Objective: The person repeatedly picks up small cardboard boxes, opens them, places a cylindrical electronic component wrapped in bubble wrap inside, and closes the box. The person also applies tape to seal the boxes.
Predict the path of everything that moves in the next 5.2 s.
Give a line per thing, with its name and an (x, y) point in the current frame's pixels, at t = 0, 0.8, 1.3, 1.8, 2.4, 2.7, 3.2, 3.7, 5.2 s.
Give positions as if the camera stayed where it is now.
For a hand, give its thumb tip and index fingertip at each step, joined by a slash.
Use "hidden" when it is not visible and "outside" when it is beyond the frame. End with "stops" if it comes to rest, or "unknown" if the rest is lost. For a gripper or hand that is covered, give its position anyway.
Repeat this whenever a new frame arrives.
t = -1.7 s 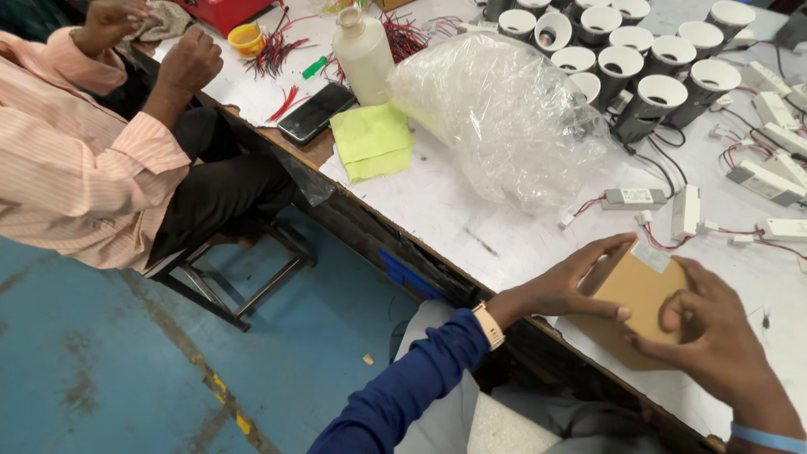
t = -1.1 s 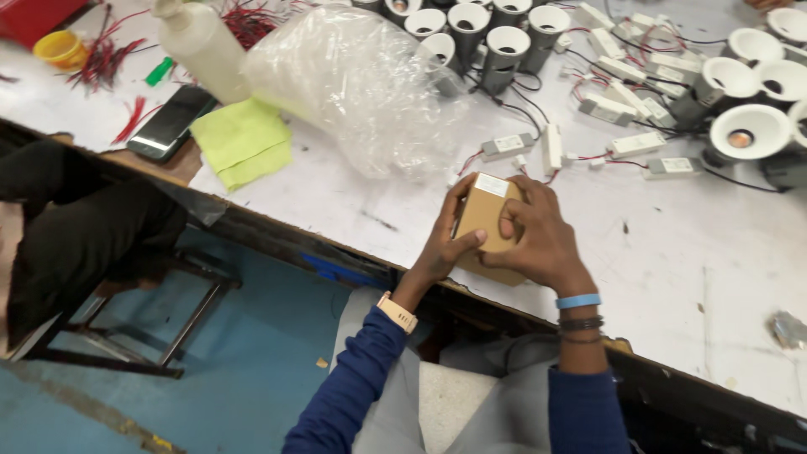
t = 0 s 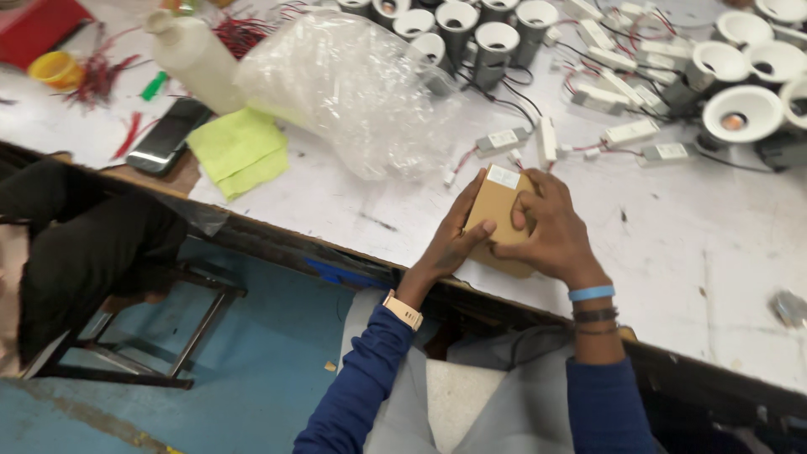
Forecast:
small brown cardboard box: (502, 221) outside hidden hidden hidden hidden hidden hidden hidden
small brown cardboard box: hidden hidden outside outside (542, 230) (523, 226) (522, 223) (521, 224) (531, 230)
left hand: (493, 228)/(481, 172) (511, 234)/(517, 234) (511, 237)/(513, 238) (513, 271)/(507, 212) (516, 281)/(496, 178) (521, 280)/(496, 174) (519, 279)/(496, 173) (518, 282)/(493, 173) (521, 281)/(500, 174)
right hand: (496, 251)/(527, 227) outside outside outside (567, 218)/(561, 188) (537, 191)/(534, 182) (537, 195)/(533, 185) (543, 200)/(536, 192) (531, 184)/(540, 178)

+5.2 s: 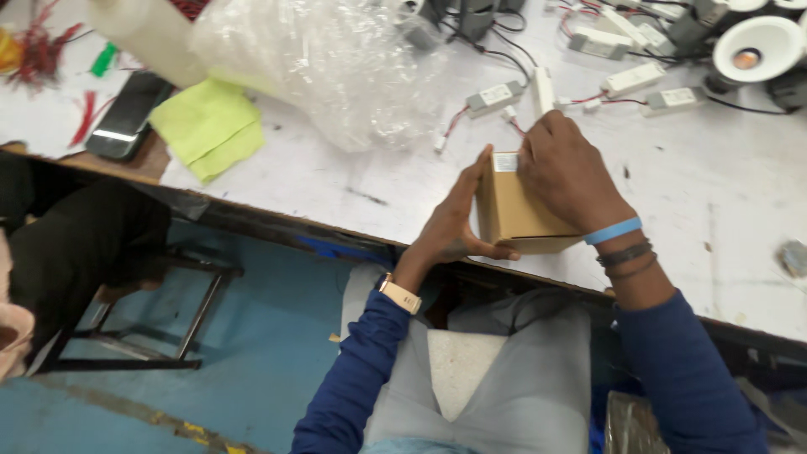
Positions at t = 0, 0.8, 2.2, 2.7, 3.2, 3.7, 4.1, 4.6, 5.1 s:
small brown cardboard box: (523, 204) (511, 205) (534, 194) (538, 197) (537, 198) (521, 199) stops
white label sticker: (507, 161) (506, 159) hidden outside hidden hidden hidden hidden hidden
right hand: (522, 153)/(531, 145) (517, 152)/(526, 154) (804, 201)/(805, 198) outside (795, 231)/outside (540, 159)/(534, 152) (542, 166)/(536, 156) (550, 168)/(539, 158) (536, 161)/(537, 155)

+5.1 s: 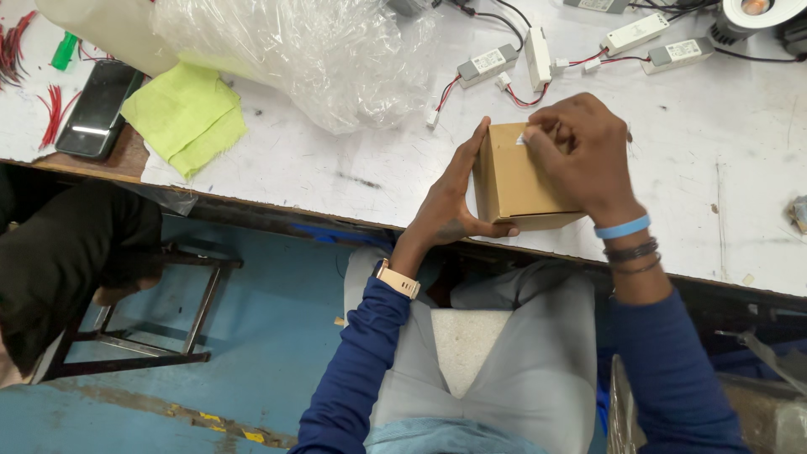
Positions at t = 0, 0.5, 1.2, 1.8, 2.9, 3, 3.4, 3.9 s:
small brown cardboard box: (525, 177) (530, 179) (551, 181) (549, 195) (555, 204) stops
left hand: (517, 237)/(485, 117) (519, 237)/(485, 115) (523, 244)/(500, 124) (521, 258)/(515, 127) (521, 255)/(526, 135) stops
right hand: (536, 130)/(536, 124) (531, 129)/(538, 121) (742, 117)/(728, 125) outside (783, 218)/(800, 224) (800, 213)/(799, 212) (781, 207)/(790, 218) outside

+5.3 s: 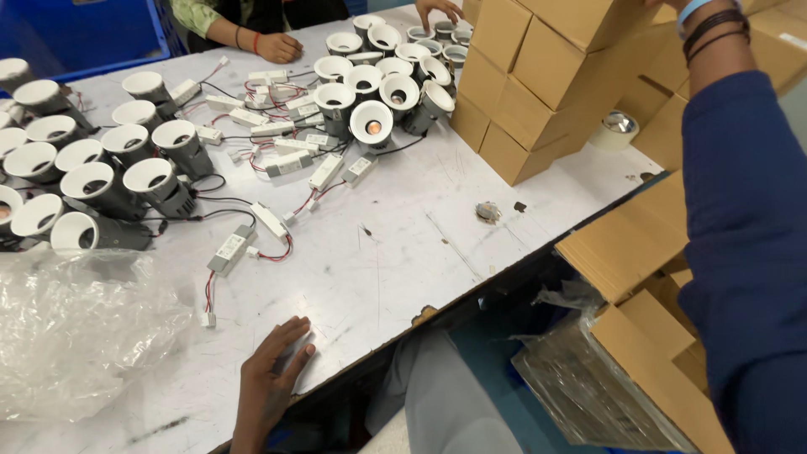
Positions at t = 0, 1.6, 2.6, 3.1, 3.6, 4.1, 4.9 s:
left hand: (313, 347)/(306, 325) (325, 351)/(303, 314) (313, 345)/(202, 294) (314, 346)/(205, 292) (314, 348)/(205, 291) (314, 347)/(207, 291) (310, 346)/(199, 293)

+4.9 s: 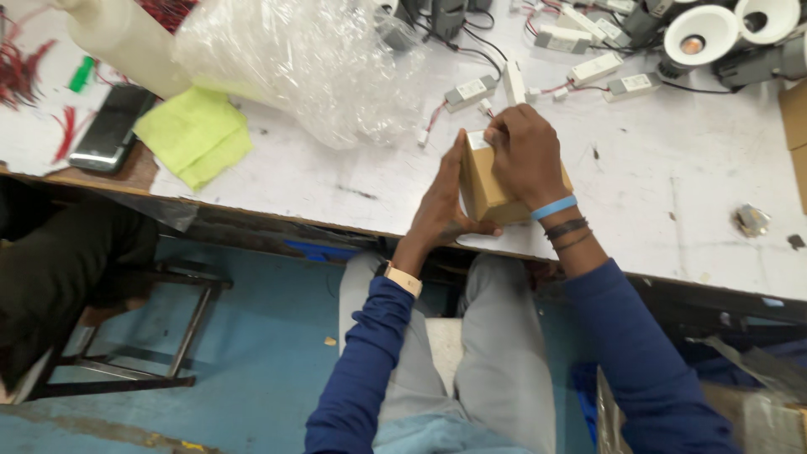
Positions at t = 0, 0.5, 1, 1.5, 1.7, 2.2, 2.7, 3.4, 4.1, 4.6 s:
small brown cardboard box: (504, 179) (507, 177) (515, 179) (516, 196) (514, 193) (520, 198) (519, 200) (518, 200) (522, 205) (540, 193)
white-rimmed cylindrical downlight: (700, 38) (700, 38) hidden hidden hidden hidden hidden hidden hidden (716, 56)
white label sticker: (479, 140) (491, 137) (760, 164) (776, 250) (766, 234) (774, 220) (765, 225) (784, 224) (765, 232) (767, 224)
left hand: (500, 238)/(458, 131) (501, 236)/(460, 130) (492, 244)/(460, 136) (482, 165)/(477, 145) (483, 159)/(486, 152) (467, 172)/(475, 158) (474, 179)/(477, 164) (475, 179)/(477, 164) (477, 184)/(476, 167) (512, 256)/(483, 144)
right hand: (489, 132)/(494, 131) (507, 127)/(505, 130) (776, 162)/(767, 177) (775, 244)/(801, 259) (770, 239)/(777, 257) (769, 225)/(785, 235) (784, 230)/(779, 251) (794, 227)/(799, 225) (763, 218)/outside (677, 84)/(708, 67)

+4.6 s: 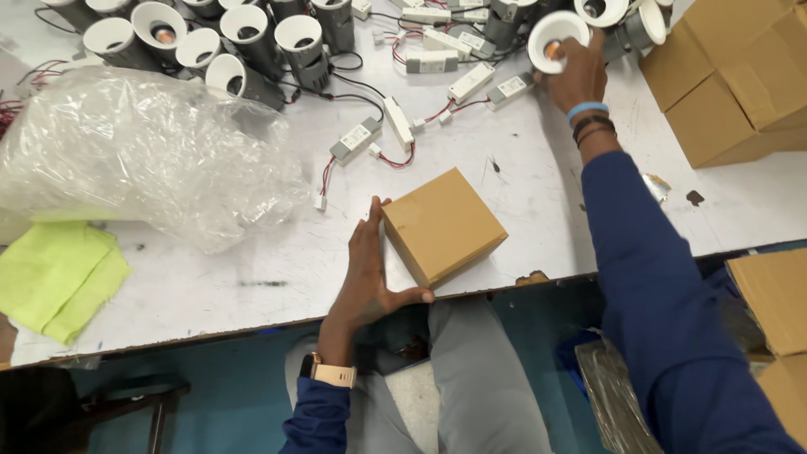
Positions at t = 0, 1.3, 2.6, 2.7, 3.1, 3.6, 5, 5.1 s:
small brown cardboard box: (443, 227) (390, 223) (408, 249) (413, 247) (399, 248) (372, 238) (376, 281) (376, 281)
white-rimmed cylindrical downlight: (559, 44) (496, 196) stops
clear plastic wrap bag: hidden hidden hidden hidden hidden hidden (332, 252) (385, 285)
left hand: (436, 302)/(370, 198) (376, 278)/(330, 199) (423, 223)/(432, 173) (414, 174)/(417, 150) (361, 166)/(360, 128) (350, 213)/(328, 168) (260, 216)/(233, 174) (318, 260)/(302, 222)
right hand: (536, 76)/(556, 55) (469, 228)/(502, 187) (396, 290)/(463, 214) (398, 296)/(455, 222) (388, 295)/(423, 250) (388, 237)/(410, 195) (453, 318)/(456, 258) (426, 346)/(435, 278)

